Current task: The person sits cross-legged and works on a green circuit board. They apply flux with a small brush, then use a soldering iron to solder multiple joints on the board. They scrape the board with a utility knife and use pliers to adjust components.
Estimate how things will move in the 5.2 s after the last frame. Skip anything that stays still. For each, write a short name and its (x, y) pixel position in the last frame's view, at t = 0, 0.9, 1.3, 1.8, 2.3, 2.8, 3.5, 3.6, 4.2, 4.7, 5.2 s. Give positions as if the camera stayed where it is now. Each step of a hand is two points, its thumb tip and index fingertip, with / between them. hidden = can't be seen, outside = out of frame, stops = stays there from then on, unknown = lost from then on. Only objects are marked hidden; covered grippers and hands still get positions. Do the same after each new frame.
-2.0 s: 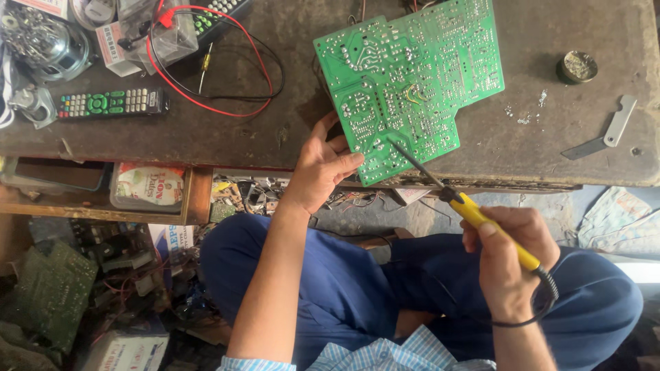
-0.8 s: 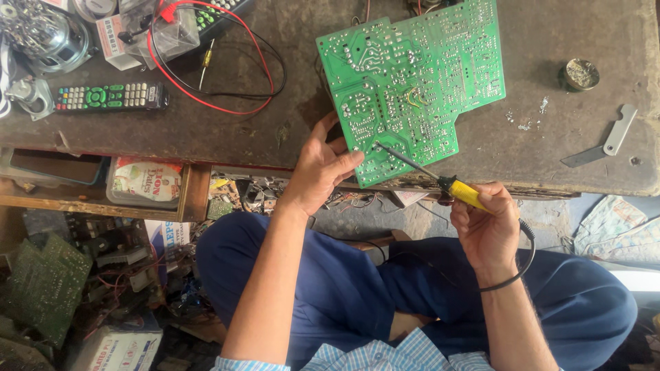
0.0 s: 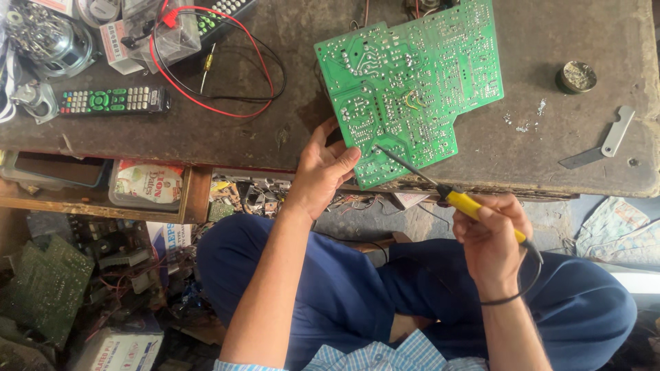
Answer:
green circuit board: (410, 92) (414, 95) (414, 95) (414, 95) (413, 95) (414, 95) (412, 94) (411, 94) (401, 96) (388, 96) (383, 97)
yellow-handled soldering iron: (460, 202) (434, 232) (434, 233) (432, 233) (434, 233) (451, 223) (456, 200) (458, 200) (651, 140) (633, 162) outside
left hand: (358, 149)/(344, 116) (361, 151)/(347, 117) (361, 152)/(349, 117) (360, 152)/(348, 117) (361, 151)/(349, 117) (360, 152)/(348, 117) (360, 153)/(348, 116) (359, 152)/(347, 116) (348, 156)/(340, 121) (335, 158)/(329, 123) (332, 158)/(326, 123)
right hand: (486, 210)/(480, 203) (435, 245)/(444, 237) (434, 244)/(444, 238) (433, 244)/(442, 239) (437, 246)/(444, 238) (466, 237)/(467, 229) (484, 207)/(474, 200) (485, 206)/(476, 200) (633, 157)/outside (641, 160)/(644, 160) outside

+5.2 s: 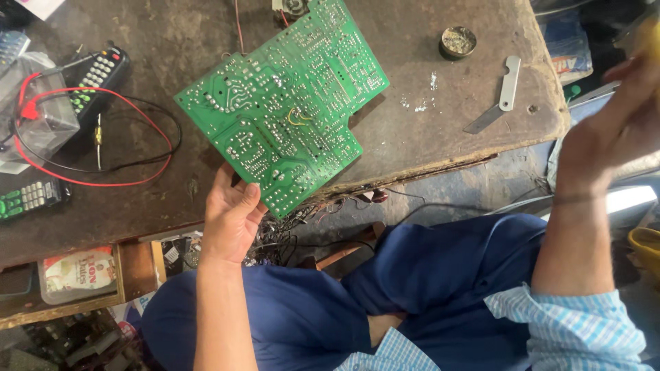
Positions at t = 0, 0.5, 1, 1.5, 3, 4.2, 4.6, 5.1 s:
green circuit board: (291, 109) (292, 109) (293, 110) (293, 111) (294, 108) (311, 101) stops
yellow-handled soldering iron: (650, 39) (508, 123) (509, 123) (504, 119) (502, 116) (407, 173) (404, 177) (392, 199)
left hand: (258, 185)/(246, 150) (259, 184)/(248, 150) (260, 185)/(247, 151) (260, 185)/(249, 150) (262, 184)/(251, 149) (275, 172)/(263, 139) stops
right hand: (638, 81)/(623, 66) (520, 120)/(514, 118) (520, 122)/(515, 119) (519, 120)/(512, 116) (517, 118)/(510, 113) (442, 176)/(433, 168) (437, 175)/(429, 169) (424, 207)/(419, 203)

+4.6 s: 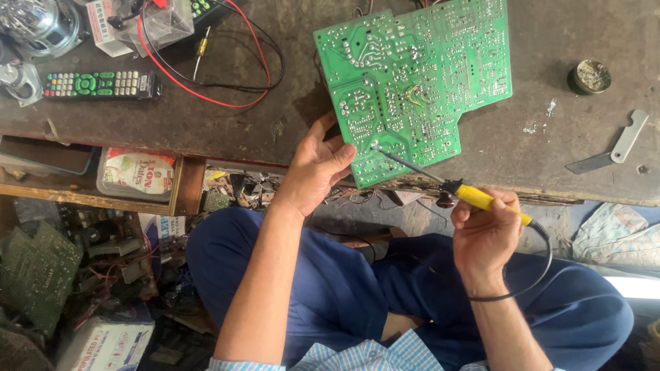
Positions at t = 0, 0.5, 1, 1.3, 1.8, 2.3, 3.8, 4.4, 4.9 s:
yellow-handled soldering iron: (465, 194) (444, 211) (453, 215) (449, 228) (452, 228) (448, 227) (438, 241) (456, 224) (451, 207)
right hand: (501, 203)/(494, 195) (475, 229)/(471, 224) (480, 234)/(479, 224) (467, 250)/(471, 241) (466, 247)/(474, 241) (459, 245)/(467, 237) (441, 254)/(453, 249) (477, 243)/(477, 233) (479, 220)/(465, 213)

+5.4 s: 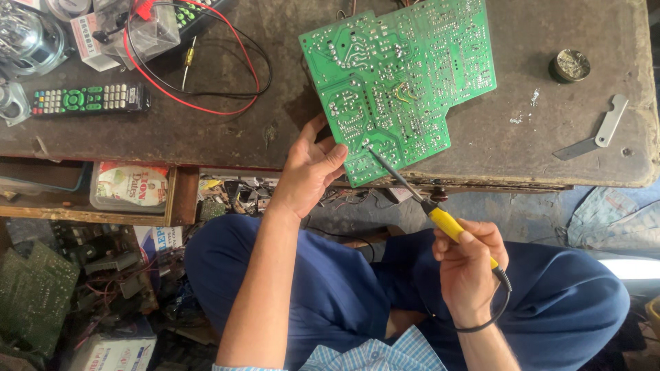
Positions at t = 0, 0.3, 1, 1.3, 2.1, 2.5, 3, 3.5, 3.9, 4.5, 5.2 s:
yellow-handled soldering iron: (439, 216) (441, 223) (429, 229) (427, 229) (640, 137) (600, 173) (595, 174) (591, 174) (590, 175) (613, 192) (599, 180)
left hand: (345, 146)/(336, 111) (346, 145)/(336, 110) (348, 146)/(338, 111) (347, 146)/(337, 112) (327, 154)/(321, 121) stops
right hand: (467, 234)/(463, 224) (465, 241)/(464, 232) (437, 244)/(445, 238) (434, 246)/(441, 241) (630, 148)/(655, 138) (611, 180)/(614, 181) (606, 185)/(605, 177) (604, 182)/(600, 176) (604, 183)/(602, 177) (629, 197)/(629, 193) (616, 192)/(613, 186)

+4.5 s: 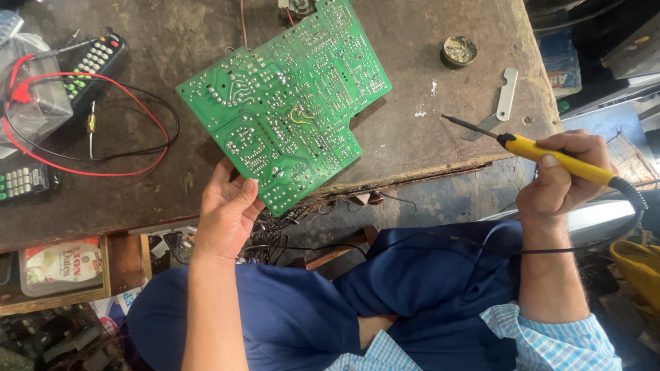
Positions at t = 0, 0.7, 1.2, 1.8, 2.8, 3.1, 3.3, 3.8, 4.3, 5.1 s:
yellow-handled soldering iron: (534, 153) (521, 143) (514, 137) (518, 131) (389, 195) (376, 210) (375, 210) (385, 197) (381, 189) (387, 191)
left hand: (255, 180)/(248, 148) (255, 180)/(247, 148) (256, 180)/(249, 147) (262, 174)/(248, 137) (260, 170)/(253, 136) (260, 171)/(253, 135) (259, 170)/(252, 135) (259, 170)/(252, 136) (256, 173)/(256, 155) (263, 181)/(267, 170)
right hand: (548, 155)/(549, 150) (536, 152)/(535, 147) (527, 143)/(522, 137) (554, 148)/(546, 139) (418, 205)/(412, 195) (396, 228)/(395, 211) (393, 228)/(394, 210) (416, 207)/(405, 192) (411, 198)/(400, 185) (419, 200)/(409, 185)

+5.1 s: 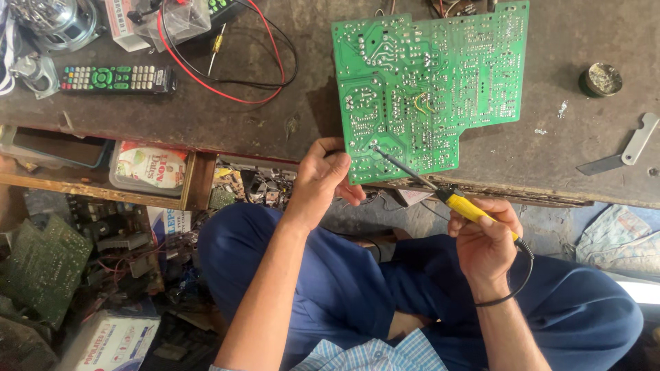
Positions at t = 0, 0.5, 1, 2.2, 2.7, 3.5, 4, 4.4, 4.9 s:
yellow-handled soldering iron: (455, 202) (456, 206) (464, 209) (454, 220) (443, 227) (446, 227) (454, 215) (447, 216) (445, 216)
left hand: (347, 153)/(347, 144) (354, 147)/(347, 117) (356, 146)/(351, 116) (358, 146)/(352, 117) (358, 146)/(352, 118) (357, 147)/(351, 116) (356, 149)/(350, 116) stops
right hand: (487, 221)/(480, 203) (487, 226)/(478, 213) (494, 232)/(488, 219) (475, 246)/(477, 229) (453, 246)/(457, 236) (455, 248)/(462, 236) (481, 238)/(477, 220) (474, 238)/(470, 221) (470, 240)/(468, 222)

